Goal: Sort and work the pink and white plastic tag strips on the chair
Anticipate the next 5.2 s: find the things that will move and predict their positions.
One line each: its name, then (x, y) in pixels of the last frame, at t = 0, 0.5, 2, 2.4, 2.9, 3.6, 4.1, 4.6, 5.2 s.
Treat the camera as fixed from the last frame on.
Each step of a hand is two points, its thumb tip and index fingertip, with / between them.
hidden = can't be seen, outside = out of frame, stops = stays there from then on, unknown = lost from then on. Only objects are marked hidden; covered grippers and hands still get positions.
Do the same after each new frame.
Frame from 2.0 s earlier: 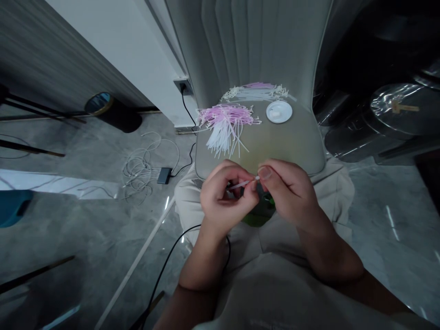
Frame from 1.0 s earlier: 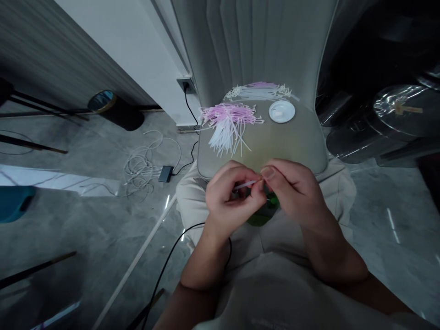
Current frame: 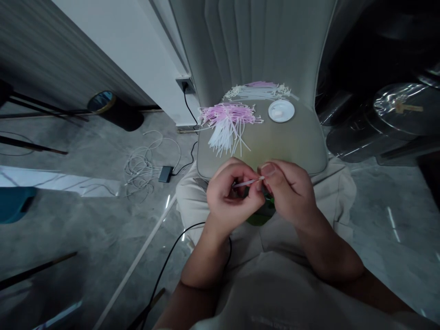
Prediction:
pale plastic strip with white T-shaped tip: (247, 182) (246, 180) (249, 176) (249, 178) (249, 180) (248, 179) (250, 172) (266, 148) (268, 162)
left hand: (262, 181)/(259, 182) (262, 177)/(259, 177) (261, 175)/(257, 174) (262, 177)/(259, 176) (264, 179)/(260, 177) (261, 177)/(258, 175) (265, 164)/(264, 164) (241, 155)/(252, 157) (263, 170)/(264, 166)
right hand: (262, 163)/(270, 190) (261, 161)/(270, 185) (265, 156)/(273, 184) (263, 155)/(270, 182) (264, 156)/(265, 184) (261, 154)/(263, 181) (264, 149)/(270, 176) (304, 120)/(305, 156) (274, 146)/(280, 176)

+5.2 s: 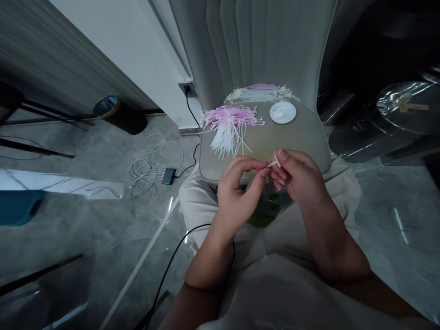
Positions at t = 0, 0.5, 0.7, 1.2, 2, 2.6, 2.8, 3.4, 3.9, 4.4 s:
pale plastic strip with white T-shaped tip: (270, 165) (255, 177) (251, 182) (251, 185) (255, 179) (246, 184) (240, 196) (245, 192) (242, 137) (238, 146)
left hand: (266, 173)/(267, 169) (264, 174)/(263, 173) (266, 177)/(263, 175) (265, 178)/(263, 177) (263, 176)/(260, 176) (249, 186)/(248, 183) (243, 197)/(242, 193) (250, 190)/(245, 184) (243, 134)/(242, 125) (239, 136)/(241, 128)
right hand: (276, 149)/(283, 178) (270, 157)/(276, 186) (270, 159)/(277, 187) (267, 161)/(275, 188) (264, 160)/(271, 186) (272, 170)/(269, 191) (277, 195)/(278, 209) (274, 192)/(269, 197) (277, 190)/(276, 198) (277, 198)/(277, 202)

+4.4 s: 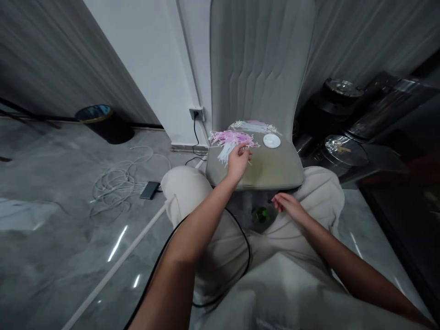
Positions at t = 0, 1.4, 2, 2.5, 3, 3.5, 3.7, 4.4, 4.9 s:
pale plastic strip with white T-shaped tip: (246, 156) (266, 153) (272, 157) (272, 162) hidden hidden hidden (268, 157) (272, 158)
pink plastic strip: hidden hidden hidden hidden hidden (258, 120) (264, 110) (265, 159) (271, 156)
left hand: (249, 148)/(249, 144) (265, 141)/(264, 142) (253, 134)/(252, 136) (258, 121)/(255, 122) (257, 124)/(254, 123) (258, 121)/(256, 118) (263, 114)/(261, 112) (266, 154)/(264, 156) (272, 157)/(272, 160)
right hand: (274, 195)/(272, 201) (266, 140)/(263, 144) (265, 141)/(264, 144) (262, 140)/(266, 141) unknown

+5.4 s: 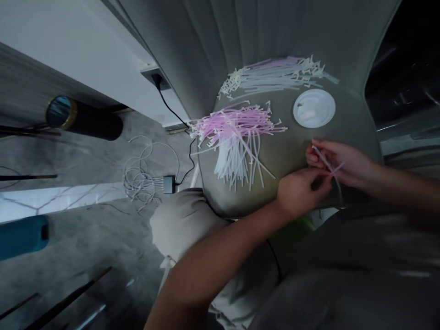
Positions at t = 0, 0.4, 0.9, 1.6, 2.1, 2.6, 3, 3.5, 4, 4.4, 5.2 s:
pale plastic strip with white T-shaped tip: (333, 173) (316, 152) (328, 172) (317, 148) (326, 149) (330, 178) (335, 177) (337, 180) (346, 198) (341, 189) (356, 191)
pink plastic strip: (335, 171) (339, 176) (336, 177) (345, 179) (344, 179) (340, 178) (337, 174) (325, 171) (312, 167) (321, 162) (339, 167)
left hand: (331, 180)/(328, 175) (333, 186)/(330, 183) (327, 184)/(328, 183) (335, 184)/(334, 185) (335, 183)/(333, 185) (330, 184)/(330, 183) (327, 182)/(329, 179) (316, 177)/(313, 171) (306, 170)/(296, 166) (312, 167)/(303, 160) (324, 172)/(332, 165)
right hand: (310, 143)/(310, 154) (310, 146)/(310, 156) (310, 142)/(310, 151) (313, 142)/(312, 152) (321, 142)/(328, 155) (314, 143)/(311, 152) (311, 143)/(308, 150) (307, 145)/(305, 151) (319, 155)/(315, 158) (330, 153)/(324, 156) (356, 152)/(349, 157)

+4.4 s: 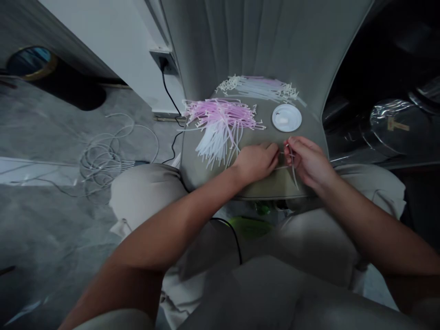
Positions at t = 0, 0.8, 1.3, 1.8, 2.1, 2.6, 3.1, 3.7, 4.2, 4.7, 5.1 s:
pale plastic strip with white T-shaped tip: (294, 170) (300, 166) (300, 167) (303, 169) (302, 166) (300, 169) (302, 168) (301, 174) (302, 170) (301, 170) hidden
pink plastic strip: (285, 154) (293, 150) (289, 148) (291, 157) (292, 154) (291, 155) (285, 150) hidden hidden hidden hidden
left hand: (277, 155)/(272, 153) (282, 151)/(289, 150) (282, 149)/(289, 150) (291, 163)/(292, 170) (287, 158)/(293, 163) (290, 159)/(292, 171) (287, 155)/(289, 164) (291, 158)/(292, 166) (291, 158)/(290, 170) (281, 165)/(286, 171) (279, 172)/(278, 173)
right hand: (287, 138)/(285, 145) (301, 134)/(299, 142) (299, 138)/(296, 146) (291, 148)/(291, 152) (297, 141)/(296, 147) (290, 147)/(291, 151) (288, 149)/(289, 152) (287, 147)/(291, 163) (297, 140)/(302, 162) (293, 141)/(297, 163) (276, 145)/(281, 158)

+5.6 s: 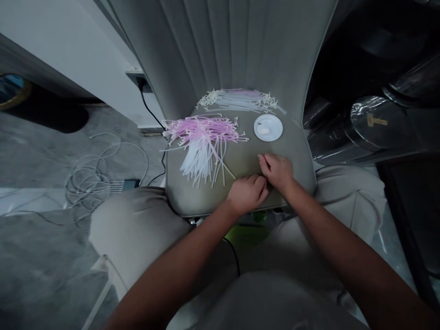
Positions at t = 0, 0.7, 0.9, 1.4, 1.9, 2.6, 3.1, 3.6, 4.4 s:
left hand: (265, 187)/(262, 186) (265, 187)/(261, 187) (265, 187)/(260, 188) (264, 187)/(259, 188) (259, 181)/(256, 181) (260, 184)/(256, 184) (260, 184)/(256, 185) (260, 184)/(256, 185) (243, 167)/(248, 169)
right hand: (260, 158)/(262, 166) (256, 157)/(259, 167) (257, 157)/(260, 168) (257, 157)/(259, 167) (257, 158)/(259, 167) (254, 161)/(257, 168) (253, 161)/(256, 168) (254, 161)/(256, 168) (277, 149)/(272, 169)

